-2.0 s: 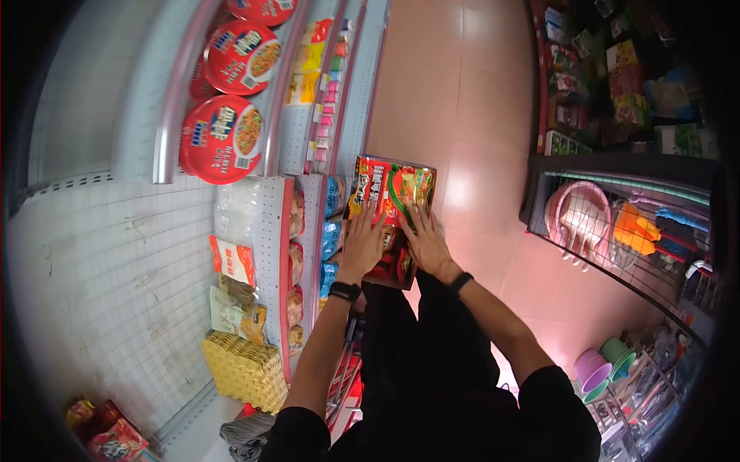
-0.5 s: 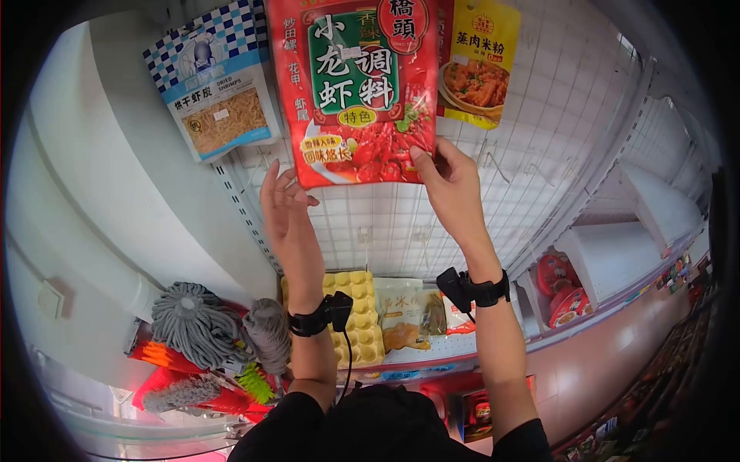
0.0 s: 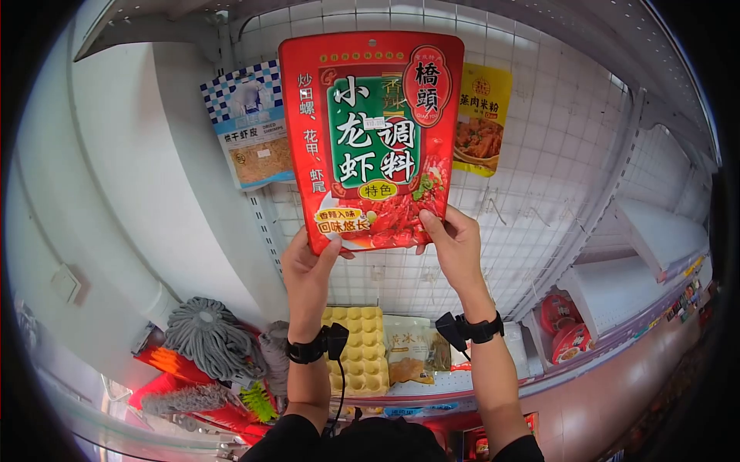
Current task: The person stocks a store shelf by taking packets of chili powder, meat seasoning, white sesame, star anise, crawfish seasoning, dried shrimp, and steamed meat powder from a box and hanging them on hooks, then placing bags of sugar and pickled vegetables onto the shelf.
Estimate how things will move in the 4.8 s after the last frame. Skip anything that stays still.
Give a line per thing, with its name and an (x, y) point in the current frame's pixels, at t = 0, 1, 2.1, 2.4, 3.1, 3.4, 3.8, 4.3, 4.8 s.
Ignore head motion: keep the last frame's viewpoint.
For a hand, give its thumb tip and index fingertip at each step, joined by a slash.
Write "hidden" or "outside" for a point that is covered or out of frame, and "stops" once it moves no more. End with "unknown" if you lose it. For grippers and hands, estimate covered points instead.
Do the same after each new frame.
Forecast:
red crawfish seasoning packet: (372, 141) (499, 430) (529, 429) (526, 429) stops
red crawfish seasoning packet: hidden (349, 124) (349, 124) (349, 124) (349, 124) (349, 124) (349, 124) (369, 124) (375, 135)
left hand: (338, 239)/(337, 220) (490, 415)/(488, 413) unknown
right hand: (423, 212)/(412, 209) (502, 448)/(509, 446) (516, 442)/(532, 431) (513, 441)/(528, 431) (489, 443)/(502, 431) (482, 367)/(484, 353) (441, 224)/(444, 199) (418, 183)/(411, 181) (429, 212)/(420, 203)

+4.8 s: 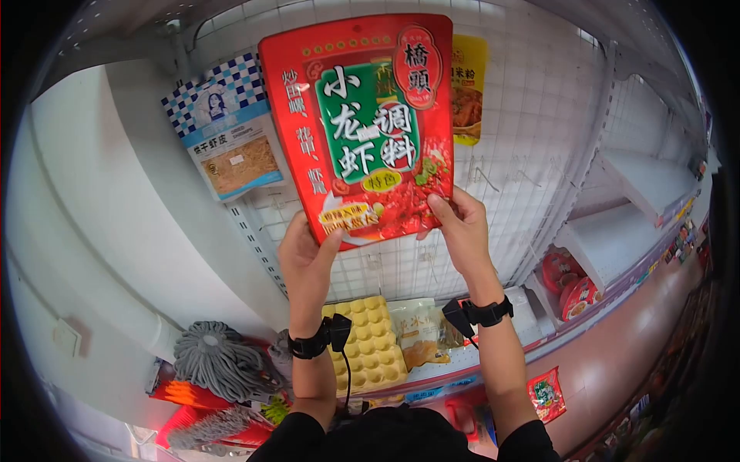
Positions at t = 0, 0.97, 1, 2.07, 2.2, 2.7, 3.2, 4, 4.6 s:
red crawfish seasoning packet: (363, 129) (522, 405) (524, 406) (550, 395) stops
red crawfish seasoning packet: hidden (286, 123) (286, 123) (286, 123) (286, 123) (286, 123) (286, 123) (346, 109) (343, 121)
left hand: (339, 227)/(327, 203) (509, 403)/(507, 405) (510, 404)/(508, 406) (535, 401)/(559, 387) (536, 401)/(559, 387) (539, 408)/(554, 394) (514, 349)/(522, 329) (323, 202)/(300, 176) (313, 207)/(303, 186)
right hand: (430, 196)/(418, 189) (526, 427)/(528, 423) (528, 429)/(530, 425) (538, 409)/(555, 395) unknown

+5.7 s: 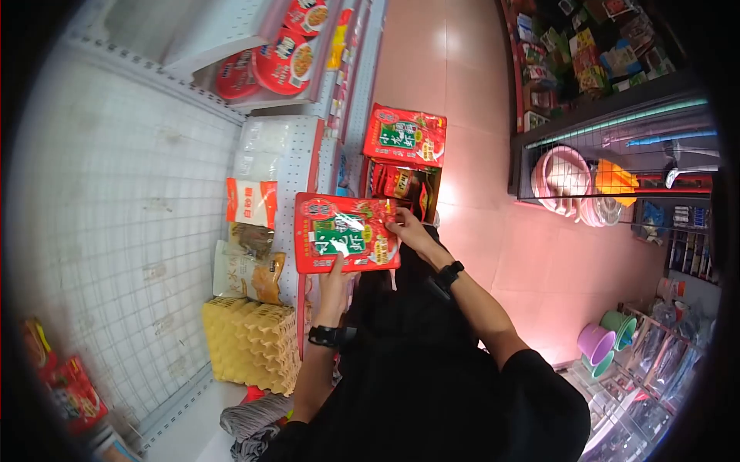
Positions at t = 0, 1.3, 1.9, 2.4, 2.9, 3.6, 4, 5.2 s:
red crawfish seasoning packet: (348, 232) (399, 199) (395, 201) (389, 197) (394, 200) stops
left hand: (338, 253)/(336, 245) (399, 213)/(403, 181) (384, 202)/(388, 180) (386, 202)/(389, 183) (384, 200)/(394, 173) (329, 231)/(324, 220) (132, 430)/(119, 422) unknown
right hand: (384, 222)/(389, 210) (409, 208)/(404, 187) (406, 205)/(399, 185) (412, 198)/(407, 179) (421, 174)/(408, 139) (330, 218)/(318, 210) (117, 379)/(107, 392) unknown

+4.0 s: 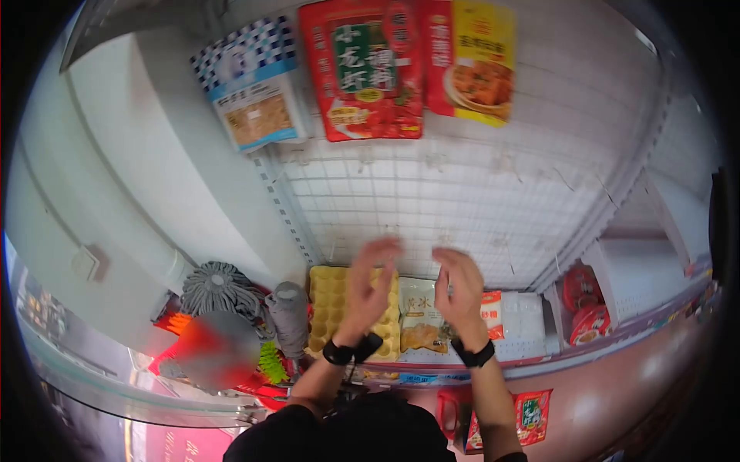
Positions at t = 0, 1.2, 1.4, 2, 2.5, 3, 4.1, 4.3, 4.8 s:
red crawfish seasoning packet: (364, 67) (352, 82) (394, 155) (476, 416) (497, 419) (481, 418) stops
blue checkered dried shrimp packet: (251, 85) (251, 85) (251, 85) (251, 85) (251, 85) (251, 85) (251, 85) (251, 85) (284, 68)
left hand: (391, 263)/(397, 250) (311, 190)/(301, 162) (341, 232)/(340, 197) (455, 430)/(472, 429) (489, 425)/(505, 422) (477, 422)/(503, 420) (411, 268)/(422, 260) (287, 174)/(256, 144) (245, 133)/(228, 115)
right hand: (446, 270)/(438, 257) (423, 162)/(416, 152) (455, 235)/(447, 225) (485, 441)/(488, 437) (495, 435)/(513, 428) (483, 436)/(496, 425) (456, 260)/(450, 242) (384, 161)/(371, 140) (316, 102)/(326, 98)

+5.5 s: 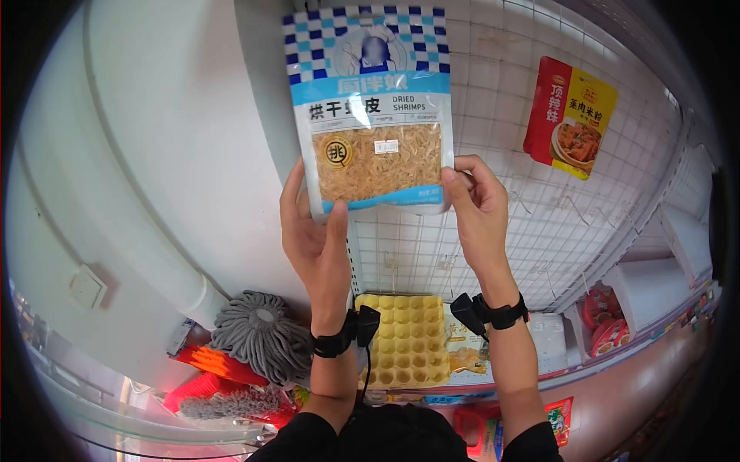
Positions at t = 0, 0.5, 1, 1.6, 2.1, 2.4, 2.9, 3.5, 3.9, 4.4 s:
blue checkered dried shrimp packet: (373, 113) (484, 265) (524, 425) (527, 433) (520, 435) stops
left hand: (339, 201)/(300, 164) (481, 300)/(485, 281) (517, 426)/(519, 423) (521, 435)/(534, 430) (510, 436)/(522, 434) (520, 434)/(524, 432) (496, 336)/(505, 331) (340, 187)/(312, 159) (324, 182)/(305, 155) (323, 178)/(292, 150)
right hand: (444, 169)/(438, 171) (513, 316)/(510, 317) (519, 451)/(520, 449) (518, 448)/(538, 436) (515, 449)/(531, 439) (525, 449)/(541, 442) (516, 340)/(520, 324) (399, 151)/(414, 123) (414, 154)/(414, 136) (409, 159)/(411, 144)

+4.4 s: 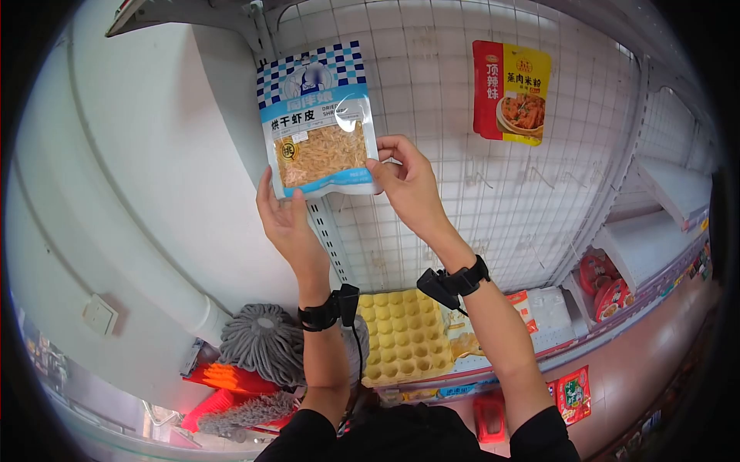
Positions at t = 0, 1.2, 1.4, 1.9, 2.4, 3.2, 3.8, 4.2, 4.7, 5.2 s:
blue checkered dried shrimp packet: (319, 120) (536, 407) (556, 408) (566, 407) (560, 407) (563, 390) stops
blue checkered dried shrimp packet: hidden (307, 121) (307, 121) (307, 121) (307, 121) (307, 121) (307, 121) (317, 114) (308, 120) (480, 288)
left hand: (300, 190)/(272, 170) (515, 406)/(512, 408) (531, 413)/(525, 417) (536, 411)/(547, 409) (526, 413)/(539, 411) (507, 330)/(516, 318) (308, 193)/(283, 171) (303, 203)/(275, 173) (303, 221)/(274, 193) (461, 269)/(442, 233)
right hand: (370, 163)/(371, 150) (533, 426)/(540, 430) (547, 426)/(556, 423) (537, 424)/(556, 408) (539, 421)/(549, 409) (522, 320)/(525, 307) (354, 145)/(366, 122) (363, 135)/(364, 130) (365, 141)/(364, 133) (511, 317)/(508, 309)

